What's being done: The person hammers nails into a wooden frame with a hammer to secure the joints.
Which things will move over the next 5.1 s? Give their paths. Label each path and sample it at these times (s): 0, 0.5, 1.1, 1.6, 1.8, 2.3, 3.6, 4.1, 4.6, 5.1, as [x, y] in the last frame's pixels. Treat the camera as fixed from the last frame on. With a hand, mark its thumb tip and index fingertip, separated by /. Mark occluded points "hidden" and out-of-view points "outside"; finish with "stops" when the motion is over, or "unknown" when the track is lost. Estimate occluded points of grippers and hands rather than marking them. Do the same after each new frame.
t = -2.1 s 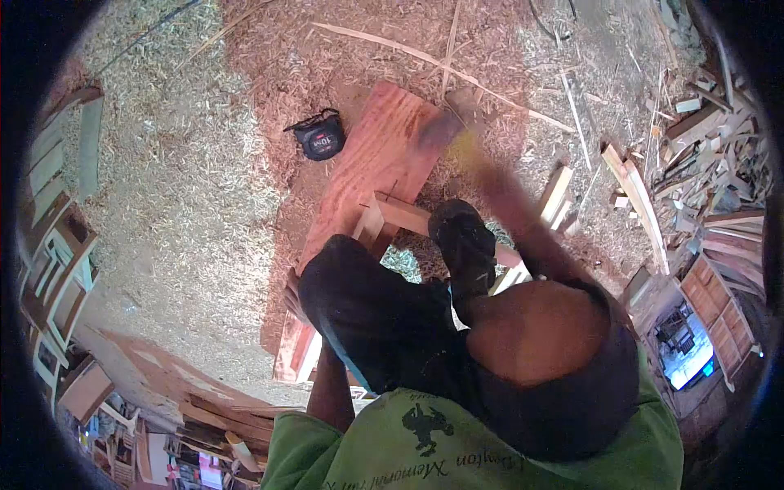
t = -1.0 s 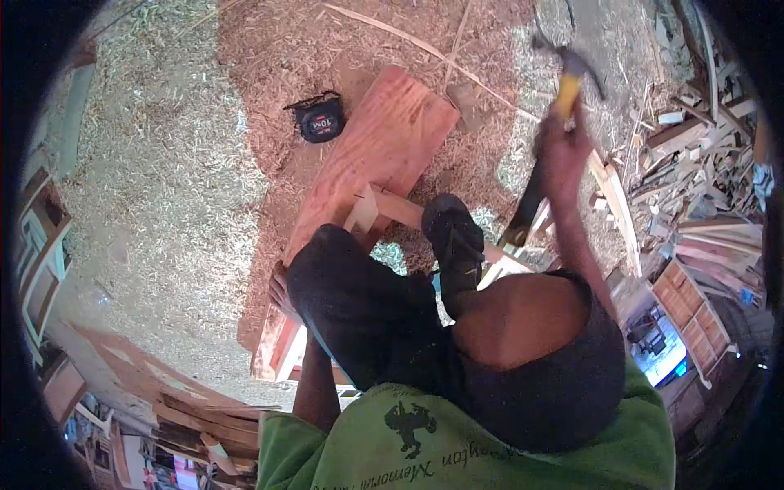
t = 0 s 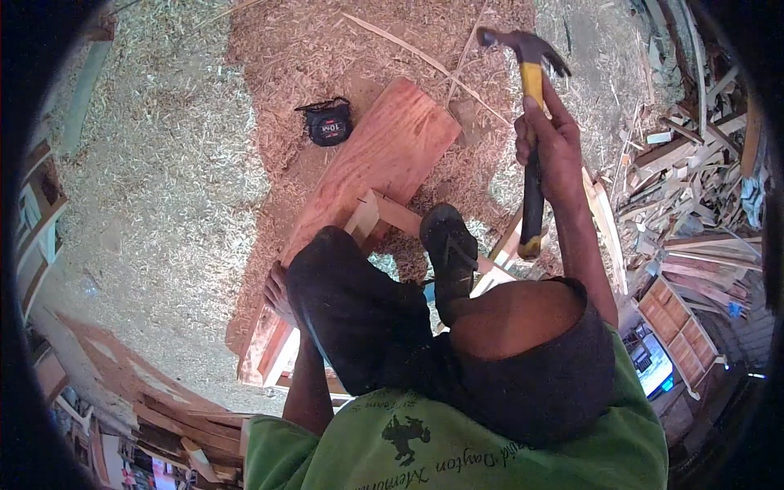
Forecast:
claw hammer with yellow and black handle: [533, 120] [366, 178] [334, 188] [325, 103] [364, 151] [280, 121] [337, 165] [348, 176] [353, 173] [288, 165]
right hand: [521, 107]/[529, 81] [361, 185]/[320, 167] [329, 172]/[304, 166] [352, 136]/[324, 115] [380, 165]/[364, 149] [257, 144]/[252, 98] [347, 176]/[336, 175] [350, 179]/[336, 176] [343, 186]/[348, 169] [296, 178]/[262, 156]

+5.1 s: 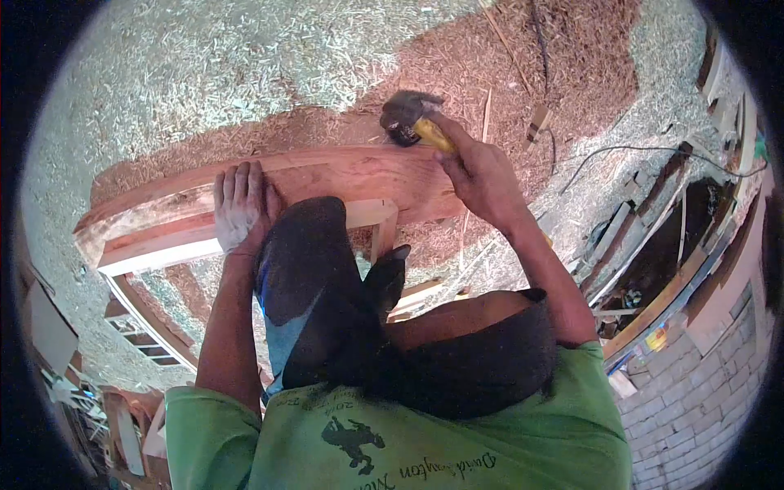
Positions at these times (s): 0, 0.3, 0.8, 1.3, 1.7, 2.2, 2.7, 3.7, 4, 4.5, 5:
claw hammer with yellow and black handle: [446, 147] [423, 185] [418, 179] [460, 104] [464, 99] [447, 127] [424, 200] [519, 163] [453, 223] [472, 261] [465, 313]
left hand: [267, 186]/[254, 160] [266, 186]/[252, 160] [268, 186]/[253, 162] [270, 188]/[253, 161] [272, 189]/[253, 162] [271, 188]/[251, 161] [273, 190]/[254, 163] [276, 190]/[257, 163] [275, 191]/[255, 164] [273, 185]/[256, 161] [177, 260]/[151, 251]
right hand: [439, 159]/[435, 115] [413, 170]/[397, 132] [423, 168]/[413, 137] [445, 120]/[439, 84] [440, 169]/[423, 125] [438, 155]/[429, 116] [429, 190]/[419, 155] [484, 177]/[498, 147] [446, 225]/[453, 185] [463, 264]/[486, 234] [457, 325]/[469, 297]

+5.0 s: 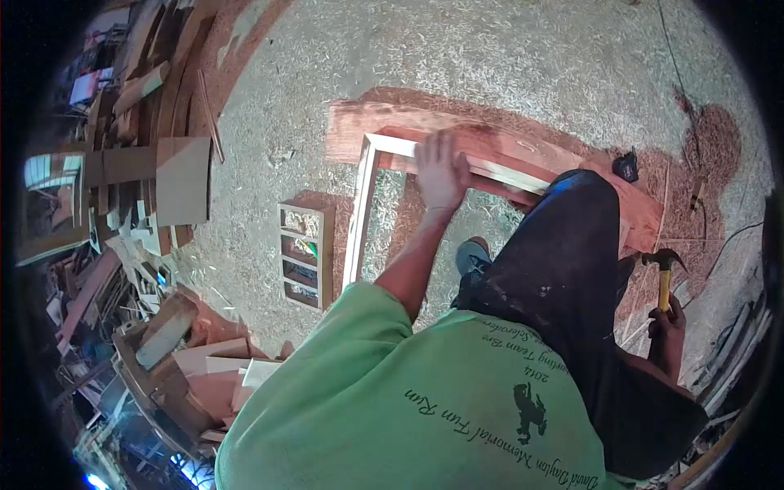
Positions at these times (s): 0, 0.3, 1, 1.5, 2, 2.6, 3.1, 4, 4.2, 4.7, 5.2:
claw hammer with yellow and black handle: [664, 301] [687, 319] [667, 286] [658, 257] [657, 254] [665, 256] [655, 235] [683, 241] [678, 243] [667, 259] [663, 259]
left hand: [469, 156]/[456, 131] [455, 170]/[439, 139] [535, 124]/[516, 103] [643, 226]/[640, 212] [649, 239]/[655, 229] [653, 262]/[651, 250] [652, 245]/[645, 236] [669, 255]/[665, 245] [661, 255]/[661, 243] [658, 266]/[652, 252] [667, 272]/[649, 258]
right hand: [659, 309]/[666, 291] [682, 324]/[688, 308] [661, 293]/[665, 286] [654, 266]/[654, 257] [653, 263]/[650, 251] [707, 253]/[705, 253] [693, 205]/[684, 203] [722, 225]/[713, 221] [707, 230]/[707, 227] [716, 268]/[709, 263] [708, 276]/[702, 273]

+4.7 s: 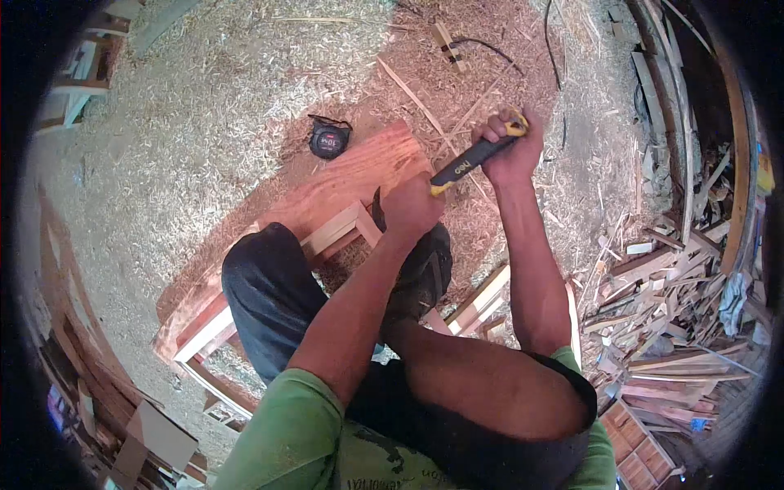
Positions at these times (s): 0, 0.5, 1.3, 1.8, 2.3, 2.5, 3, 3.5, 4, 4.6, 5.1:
claw hammer with yellow and black handle: [443, 180] [438, 185] [441, 195] [447, 193] [450, 199] [447, 193] [450, 204] [466, 228] [483, 246] [425, 258] [422, 254]
left hand: [447, 191]/[428, 183] [455, 194]/[427, 197] [453, 200]/[430, 194] [449, 186]/[427, 172] [451, 201]/[431, 183] [453, 197]/[431, 181] [455, 217]/[437, 203] [467, 241]/[461, 215] [229, 251]/[226, 244] [253, 259]/[231, 236] [250, 262]/[230, 241]
right hand: [527, 105]/[507, 115] [531, 121]/[515, 130] [469, 145]/[480, 147] [448, 148]/[465, 156] [474, 159]/[480, 159] [450, 78]/[461, 77] [463, 84]/[481, 89] [474, 210]/[477, 231] [477, 248]/[479, 246] [438, 243]/[440, 222] [429, 243]/[431, 224]

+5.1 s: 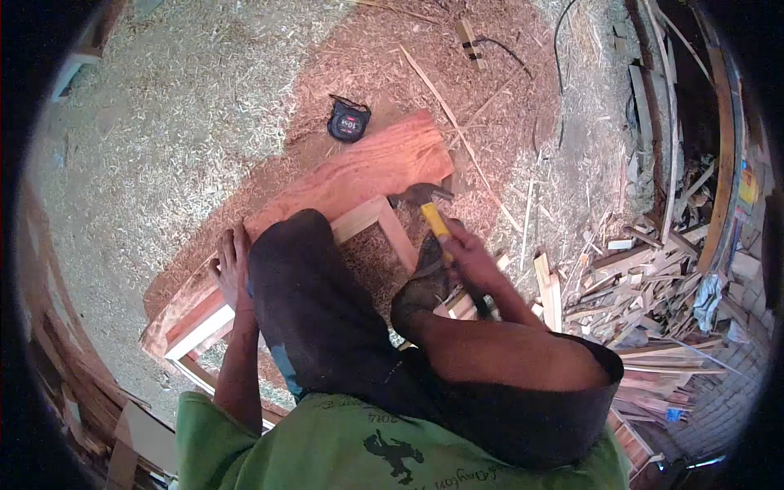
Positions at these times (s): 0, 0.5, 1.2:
claw hammer with yellow and black handle: [445, 241] [444, 235] [464, 223]

